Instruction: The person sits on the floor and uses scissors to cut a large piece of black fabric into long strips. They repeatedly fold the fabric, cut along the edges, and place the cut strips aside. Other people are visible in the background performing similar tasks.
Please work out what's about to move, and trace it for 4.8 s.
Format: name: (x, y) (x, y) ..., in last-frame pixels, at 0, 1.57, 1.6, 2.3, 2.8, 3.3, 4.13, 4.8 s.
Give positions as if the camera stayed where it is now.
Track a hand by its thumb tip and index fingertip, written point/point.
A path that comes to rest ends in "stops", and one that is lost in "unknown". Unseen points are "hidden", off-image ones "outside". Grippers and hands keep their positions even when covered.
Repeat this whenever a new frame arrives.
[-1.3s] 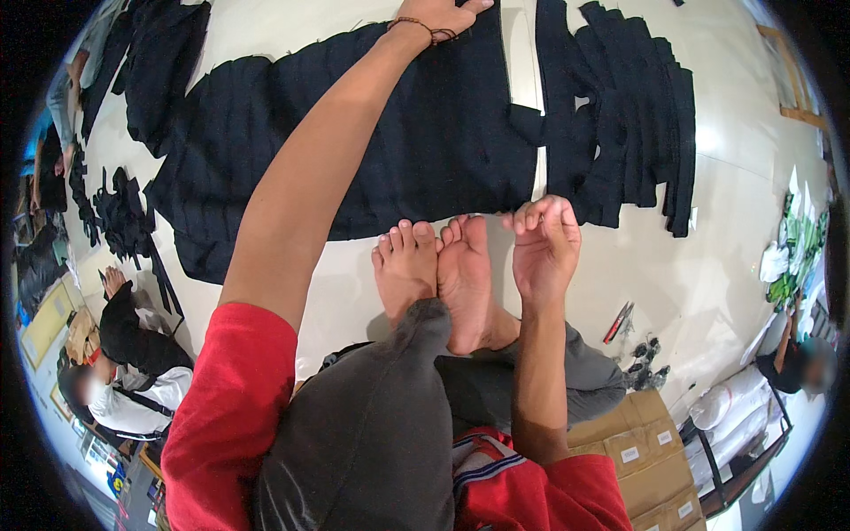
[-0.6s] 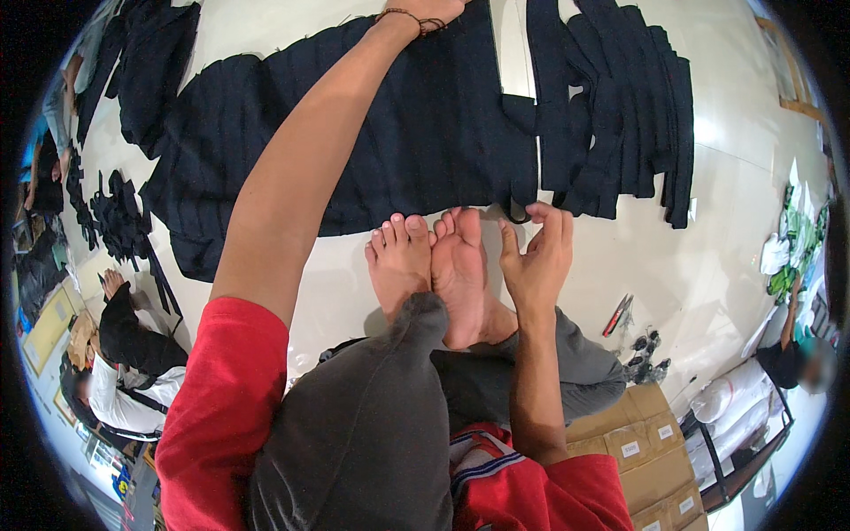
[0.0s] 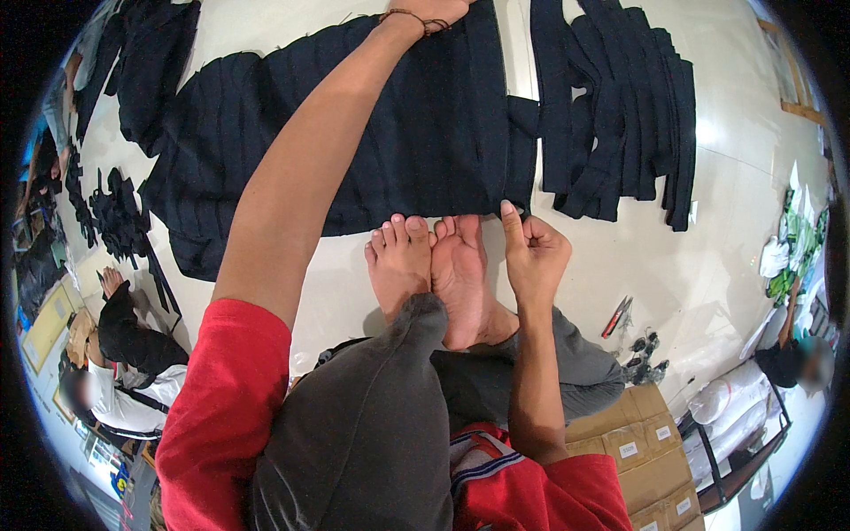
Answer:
right hand: (510, 211)/(521, 249) (579, 309)/(572, 312) (592, 297)/(583, 293) (520, 280)/(527, 318) (533, 329)/(538, 362) (547, 358)/(553, 387) (526, 288)/(585, 208) (505, 219)/(531, 179)

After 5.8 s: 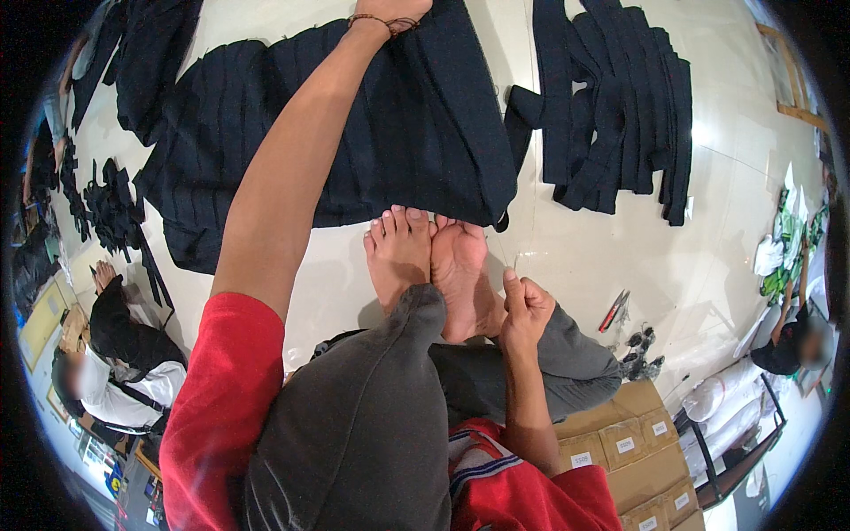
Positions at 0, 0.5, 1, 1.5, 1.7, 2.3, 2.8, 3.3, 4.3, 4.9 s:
large black fabric panel: (365, 127) (364, 128) (363, 127) (363, 127) (362, 127) (363, 127) (366, 128) (370, 131) (314, 118) (321, 117)
right hand: (510, 271)/(517, 309) (523, 316)/(529, 347) (535, 339)/(540, 368) (540, 354)/(550, 380) (543, 360)/(553, 385) (547, 369)/(556, 395) (518, 350)/(515, 361) (614, 203)/(603, 186) (526, 264)/(536, 254) (513, 212)/(527, 219)

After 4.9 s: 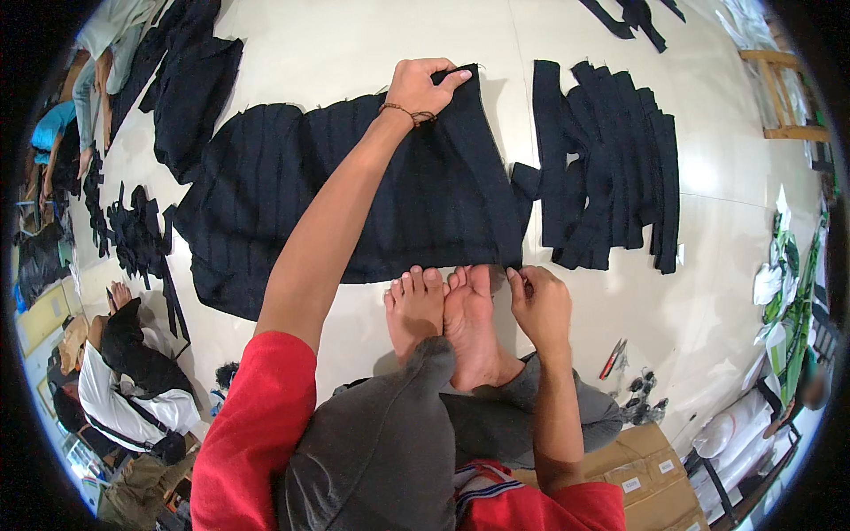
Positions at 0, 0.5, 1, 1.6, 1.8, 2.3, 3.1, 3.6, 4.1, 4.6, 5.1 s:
large black fabric panel: (352, 186) (366, 192) (346, 187) (355, 190) (348, 190) (354, 191) (353, 189) (355, 188) (378, 179) stops
left hand: (468, 75)/(454, 72) (452, 74)/(441, 74) (411, 38)/(397, 40) (436, 56)/(421, 51) (416, 52)/(400, 48) (408, 51)/(391, 51) (407, 51)/(390, 50) (430, 47)/(414, 45) (478, 69)/(464, 62) (460, 72)/(455, 56) (462, 77)/(455, 64)
right hand: (516, 274)/(529, 280) (513, 310)/(522, 343) (556, 358)/(552, 384) (586, 355)/(599, 352) (633, 364)/(652, 354) (656, 391)/(658, 388) (684, 371)/(691, 363) (495, 202)/(501, 181) (516, 246)/(524, 245) (511, 235)/(523, 230) (515, 236)/(526, 245)

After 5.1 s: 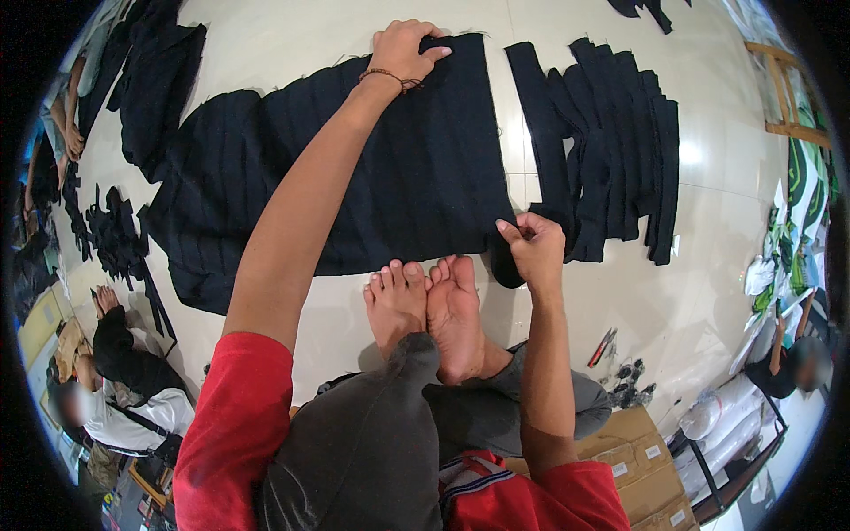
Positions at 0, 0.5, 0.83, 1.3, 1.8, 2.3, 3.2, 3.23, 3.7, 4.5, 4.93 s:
large black fabric panel: (356, 169) (358, 170) (357, 174) (351, 180) (354, 181) (353, 181) (350, 182) (350, 182) (350, 184) (355, 188) (374, 191)
left hand: (445, 49)/(438, 36) (446, 48)/(442, 43) (447, 77)/(443, 74) (452, 97)/(447, 93) (453, 97)/(453, 92) (452, 98)/(452, 92) (447, 95)/(449, 89) (447, 96)/(449, 90) (448, 99)/(450, 92) (447, 98)/(446, 95) (412, 92)/(413, 84)
right hand: (503, 223)/(515, 233) (504, 199)/(517, 200) (480, 99)/(498, 75) (479, 99)/(479, 96) (482, 98)/(484, 91) (480, 95)/(480, 95) (485, 89)/(484, 85) (488, 88)/(487, 83) (475, 104)/(482, 85) (572, 166)/(576, 161) (628, 311)/(631, 312)

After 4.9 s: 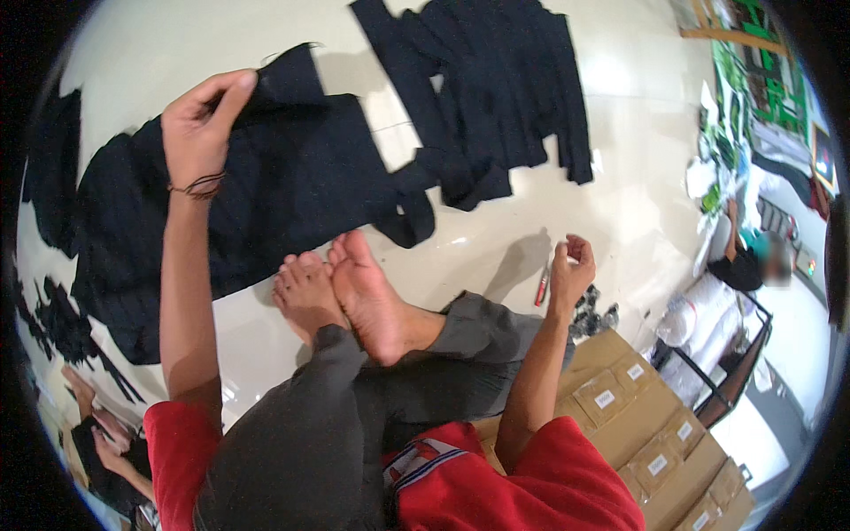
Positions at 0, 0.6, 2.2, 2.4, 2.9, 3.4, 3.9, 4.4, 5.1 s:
large black fabric panel: (239, 192) (206, 210) (209, 212) (208, 210) (202, 206) (206, 210) (208, 212) (202, 207) (210, 209)
red-handled thread snips: (543, 284) (549, 280) (234, 154) (231, 147) (300, 168) (551, 290) (479, 304) stops
left hand: (251, 81)/(253, 71) (265, 77)/(267, 73) (274, 97)/(278, 85) (274, 97)/(278, 85) (271, 88)/(279, 80) (269, 84)/(274, 77) (267, 92)/(273, 85) (270, 103)/(278, 94) (274, 108)/(282, 98)
right hand: (561, 243)/(565, 243) (542, 273)/(549, 268) (317, 92)/(297, 153) (313, 89)/(298, 149) (487, 118)/(423, 131) (551, 288)/(557, 288) (505, 273)/(503, 281) (281, 107)/(295, 80) (308, 80)/(307, 79)

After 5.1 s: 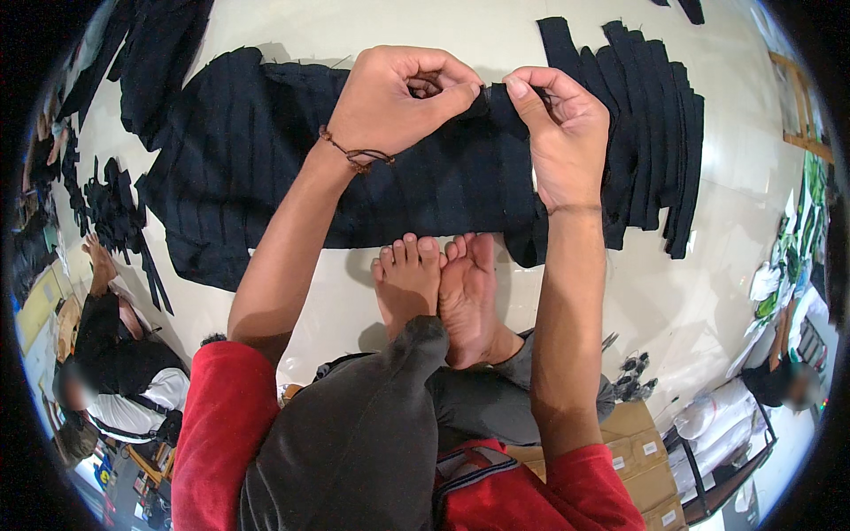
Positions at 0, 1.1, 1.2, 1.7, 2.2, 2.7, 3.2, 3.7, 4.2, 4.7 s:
left hand: (466, 92)/(472, 86) (466, 98)/(471, 86) (465, 96)/(470, 87) (471, 95)/(472, 88) (468, 93)/(472, 91) (464, 93)/(468, 94) (466, 77)/(466, 83) (455, 43)/(462, 56) outside/(440, 5) (469, 59)/(437, 52)
right hand: (511, 81)/(507, 80) (507, 80)/(504, 80) (507, 80)/(504, 80) (500, 83)/(499, 81) (498, 83)/(497, 81) (496, 85)/(496, 83) (496, 86)/(494, 85) (469, 113)/(478, 106) (470, 107)/(473, 100) (493, 73)/(480, 83)

